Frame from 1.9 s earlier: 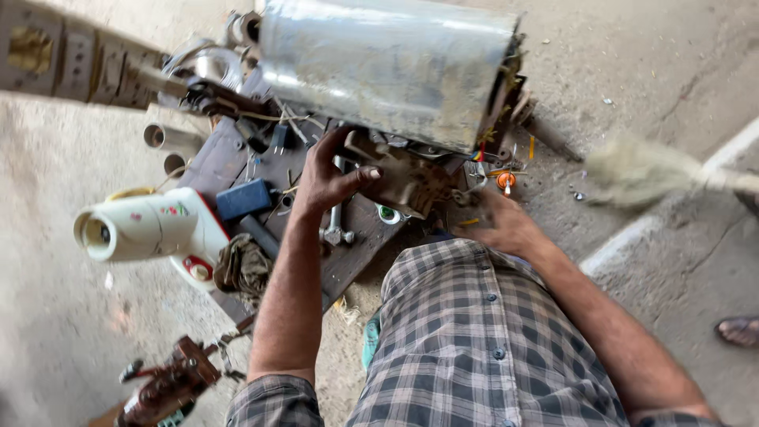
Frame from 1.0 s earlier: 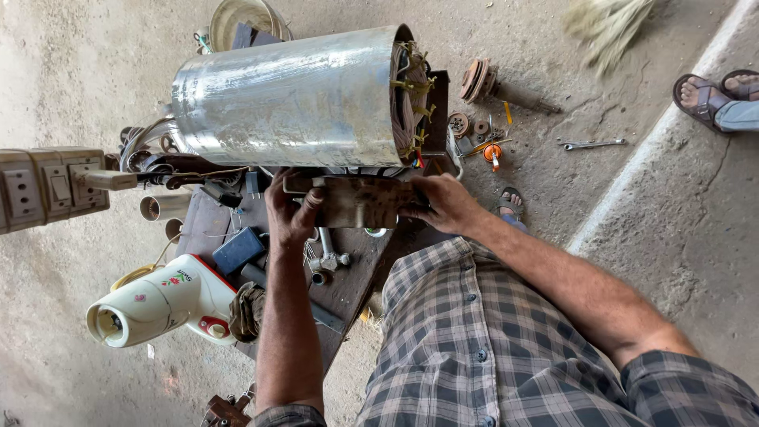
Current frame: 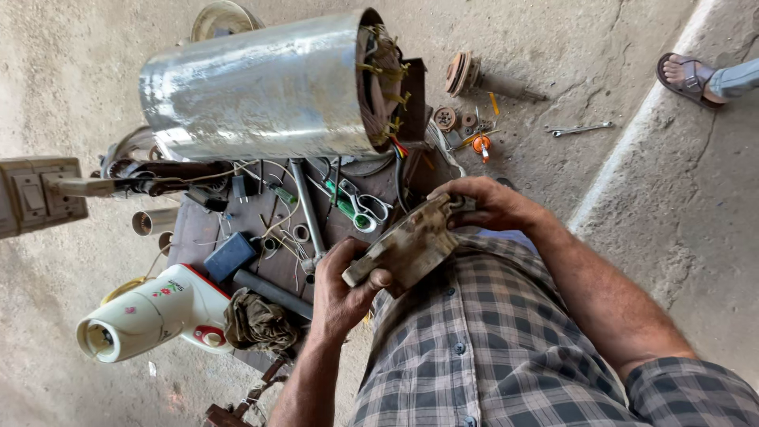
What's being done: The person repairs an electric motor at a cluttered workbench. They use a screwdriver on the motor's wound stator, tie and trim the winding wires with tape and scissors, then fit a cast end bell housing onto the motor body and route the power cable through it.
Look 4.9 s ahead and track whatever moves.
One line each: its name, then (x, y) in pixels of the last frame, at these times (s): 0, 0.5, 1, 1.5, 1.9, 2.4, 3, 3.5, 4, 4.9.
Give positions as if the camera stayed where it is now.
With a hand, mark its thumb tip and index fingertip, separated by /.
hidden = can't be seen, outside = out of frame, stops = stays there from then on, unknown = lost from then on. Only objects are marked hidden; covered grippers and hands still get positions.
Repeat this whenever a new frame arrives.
cast metal end bell housing: (406, 244) (472, 229) (607, 147) (562, 84) (563, 120) (527, 184) (517, 133) (527, 160) (554, 169) (554, 117)
shiny cylindrical motor body: (267, 89) (267, 89) (267, 89) (267, 89) (267, 89) (267, 89) (267, 89) (267, 89) (278, 98) (286, 96)
flat black power cable: (401, 190) (401, 190) (401, 190) (401, 190) (472, 157) (431, 169) (431, 160) (437, 152) stops
left hand: (393, 282)/(371, 256) (464, 274)/(431, 228) (592, 149)/(563, 124) (445, 166)/(428, 160) (456, 156)/(451, 152) (539, 199)/(516, 159) (547, 185)/(500, 162) (358, 153)/(331, 142) (151, 82)/(161, 67) outside
right hand: (449, 228)/(431, 198) (509, 271)/(512, 182) (590, 226)/(597, 103) (657, 71)/(596, 47) (627, 138)/(615, 38) (514, 164)/(483, 156) (588, 119)/(512, 129) (547, 186)/(542, 146) (637, 156)/(580, 137) (647, 84)/(569, 68)

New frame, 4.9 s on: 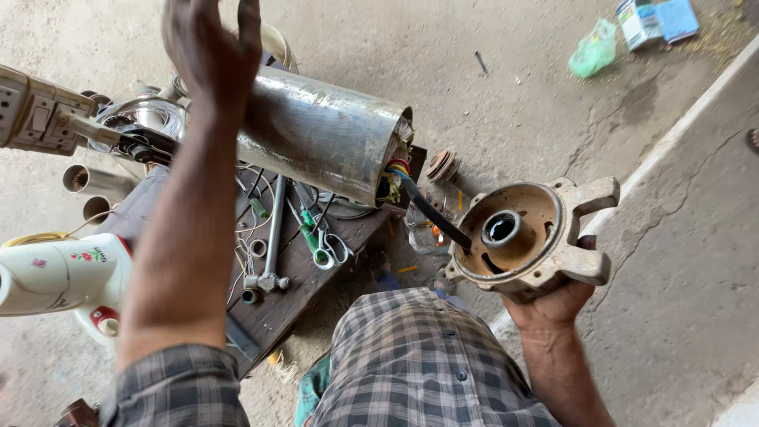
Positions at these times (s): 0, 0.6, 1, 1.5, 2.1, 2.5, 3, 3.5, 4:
cast metal end bell housing: (524, 237) (460, 270) (473, 258) (466, 254) (476, 272) (479, 258) (463, 247) (491, 213) (490, 186)
shiny cylindrical motor body: (311, 130) (289, 135) stops
flat black power cable: (439, 221) (439, 221) (439, 221) (439, 221) (630, 337) (538, 310) (505, 307) (505, 307) (479, 274)
left hand: outside (457, 214)/(450, 189) (476, 257)/(440, 256) (487, 287)/(449, 275) (481, 319)/(456, 298) (495, 302)/(473, 288) (485, 295)/(466, 283) (472, 320)/(475, 304) (498, 302)/(501, 296)
right hand: (596, 240)/(544, 205) (446, 317)/(481, 265) (449, 297)/(459, 266) (497, 153)/(485, 121) (656, 389)/(698, 348) (566, 284)/(491, 295) (528, 264)/(481, 250) (520, 235)/(524, 177) (509, 210)/(532, 150)

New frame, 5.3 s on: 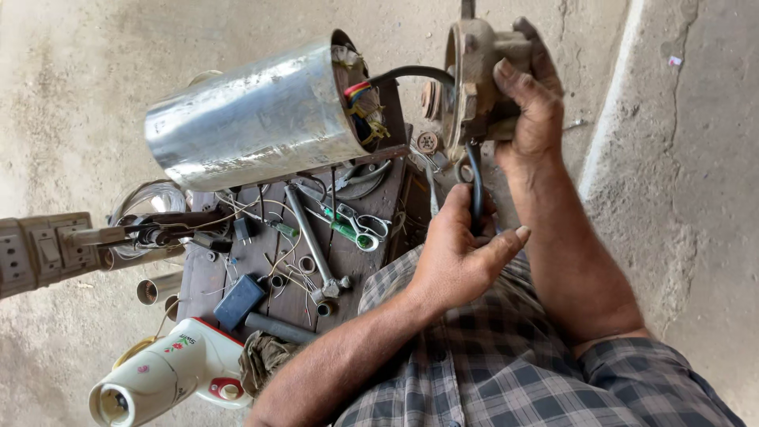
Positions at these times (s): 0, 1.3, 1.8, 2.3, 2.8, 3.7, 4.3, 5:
cast metal end bell housing: (484, 85) (530, 19) (574, 115) (522, 149) (547, 133) (514, 132) (491, 174) (456, 228)
flat black power cable: (477, 190) (378, 113) (378, 113) (378, 113) (436, 130) (438, 133) (454, 113) (469, 90)
left hand: (523, 230)/(495, 204) outside (619, 186)/(624, 51) (560, 262)/(595, 194) (453, 148)/(433, 135) (579, 205)/(513, 152) (538, 268)/(504, 201) (442, 315)/(447, 283)
right hand: (501, 77)/(511, 26) (579, 78)/outside (630, 121)/(586, 48) (598, 168)/(578, 98) (607, 127)/(591, 52) (568, 138)/(535, 89) (462, 91)/(452, 130) (494, 160)/(480, 126)

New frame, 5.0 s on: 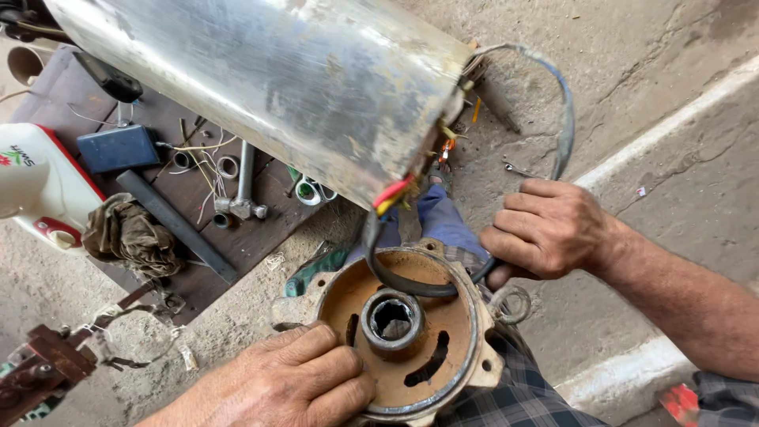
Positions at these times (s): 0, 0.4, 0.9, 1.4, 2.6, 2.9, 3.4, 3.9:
cast metal end bell housing: (401, 332) (366, 337) (324, 345) hidden hidden hidden (149, 195) (181, 108)
flat black power cable: (522, 225) (505, 259) (494, 245) hidden hidden hidden hidden hidden
left hand: (332, 426)/(357, 387) (280, 392)/(308, 364) (258, 405)/(289, 379) unknown
right hand: (481, 284)/(495, 235) (466, 302)/(500, 250) (431, 329)/(415, 287) (539, 414)/(471, 339) unknown

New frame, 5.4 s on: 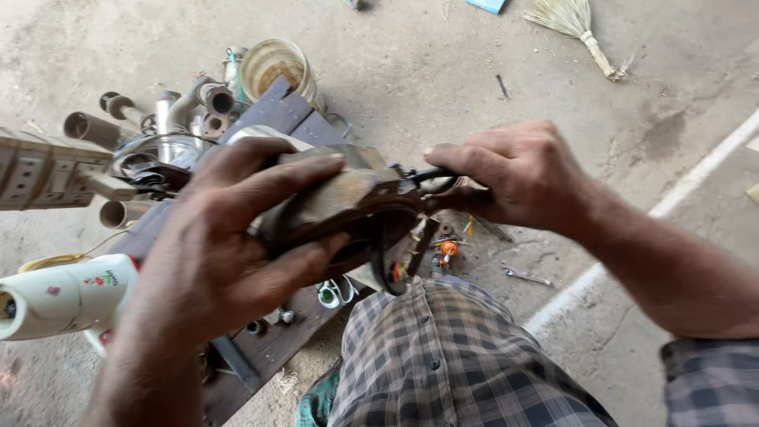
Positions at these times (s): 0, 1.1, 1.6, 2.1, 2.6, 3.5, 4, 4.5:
cast metal end bell housing: (342, 211) (300, 203) (311, 199) (306, 202) (301, 221) (290, 200) (304, 222) (315, 237)
flat black power cable: (441, 174) (423, 180) (458, 206) (461, 182) (437, 173) (486, 182) (498, 178) (500, 196)
left hand: (335, 248)/(338, 157) (257, 210)/(259, 196) (278, 203)/(251, 167) (357, 280)/(312, 272) (405, 254)/(367, 248) (398, 175)/(360, 170) (420, 208)/(377, 186) (435, 208)/(378, 205)
right hand: (435, 202)/(431, 155) (432, 213)/(443, 169) (438, 233)/(447, 191) (444, 216)/(432, 169) (426, 216)/(394, 164) (483, 225)/(445, 172) (517, 213)/(476, 175) (513, 212)/(502, 174)

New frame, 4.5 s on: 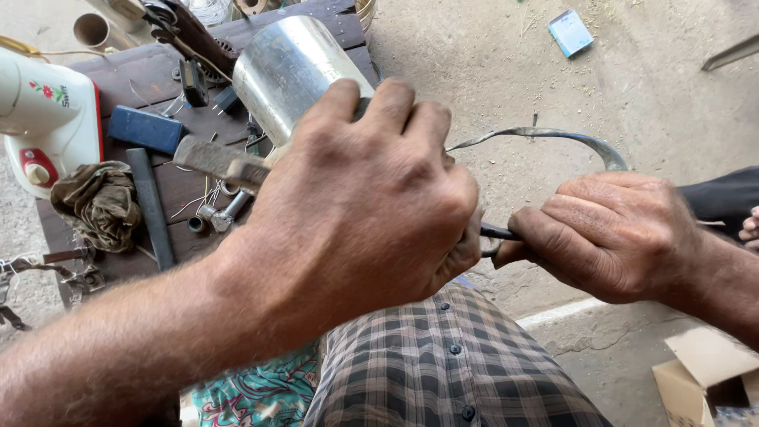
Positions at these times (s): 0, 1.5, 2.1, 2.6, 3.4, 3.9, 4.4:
cast metal end bell housing: (332, 184) (391, 213) (432, 185) (391, 214) hidden hidden (368, 257)
flat black power cable: (510, 235) (507, 165) (536, 213) (556, 177) (542, 319) (544, 314) (529, 321)
left hand: (457, 218)/(406, 186) (472, 212)/(483, 177) (423, 258)/(486, 236) (380, 281)/(445, 281) unknown
right hand: (512, 254)/(523, 217) (492, 189)/(504, 159) (522, 225)/(529, 196) (500, 249)/(497, 223) (546, 316)/(555, 298) (544, 329)/(551, 294) (536, 323)/(551, 302)

